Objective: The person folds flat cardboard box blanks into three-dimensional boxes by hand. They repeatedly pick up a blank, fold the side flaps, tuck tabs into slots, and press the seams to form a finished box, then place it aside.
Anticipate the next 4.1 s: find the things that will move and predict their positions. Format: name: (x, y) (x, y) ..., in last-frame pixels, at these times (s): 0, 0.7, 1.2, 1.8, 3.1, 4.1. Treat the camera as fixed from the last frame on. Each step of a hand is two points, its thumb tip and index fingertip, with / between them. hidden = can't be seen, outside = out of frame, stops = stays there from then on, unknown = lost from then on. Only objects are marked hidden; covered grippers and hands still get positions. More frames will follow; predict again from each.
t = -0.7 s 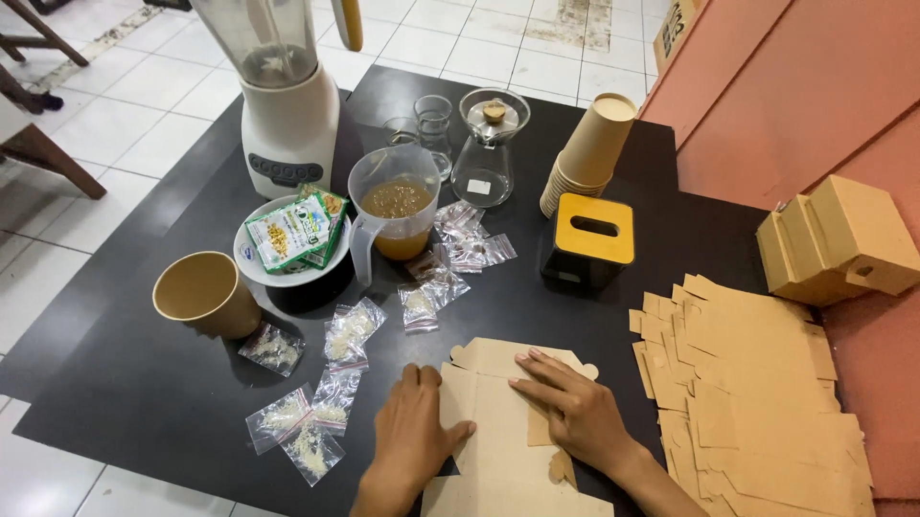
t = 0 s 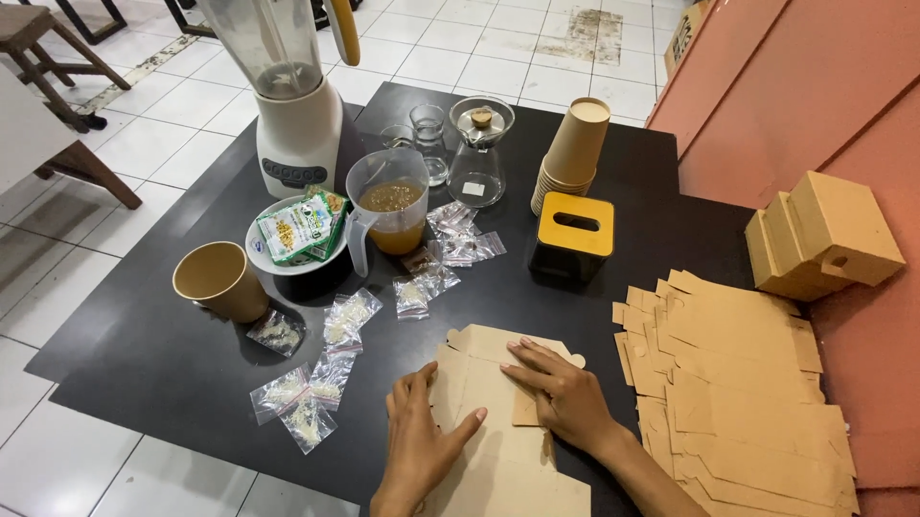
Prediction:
flat kraft cardboard box blank: (503, 445) (519, 440) (523, 427) stops
left hand: (481, 411)/(436, 366) (494, 373)/(497, 364) (487, 362)/(488, 344) (480, 400)/(490, 344) (482, 383)/(494, 334) (481, 400)/(493, 340)

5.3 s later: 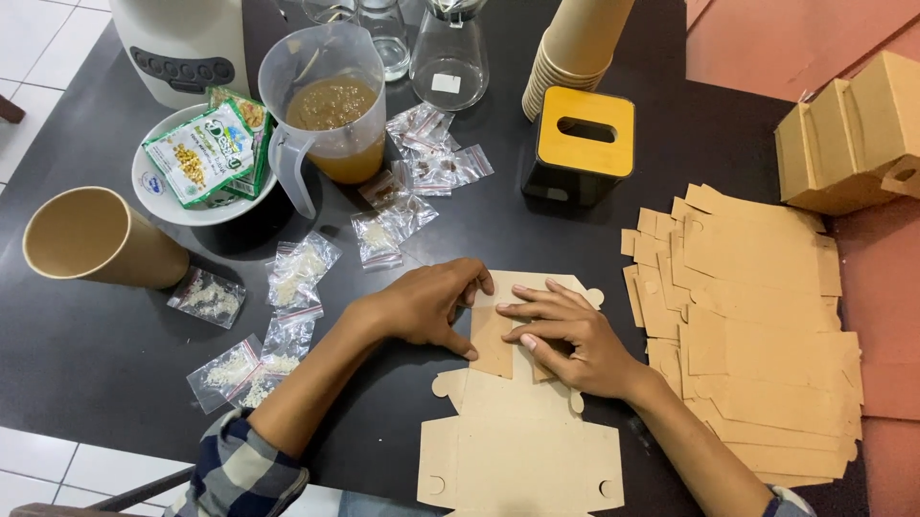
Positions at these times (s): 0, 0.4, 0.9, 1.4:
left hand: (472, 361)/(481, 293) (474, 325)/(480, 291) (472, 361)/(482, 294) (478, 330)/(484, 296)
right hand: (521, 337)/(507, 340) (521, 337)/(507, 340) (521, 336)/(507, 340) (489, 357)/(499, 315)

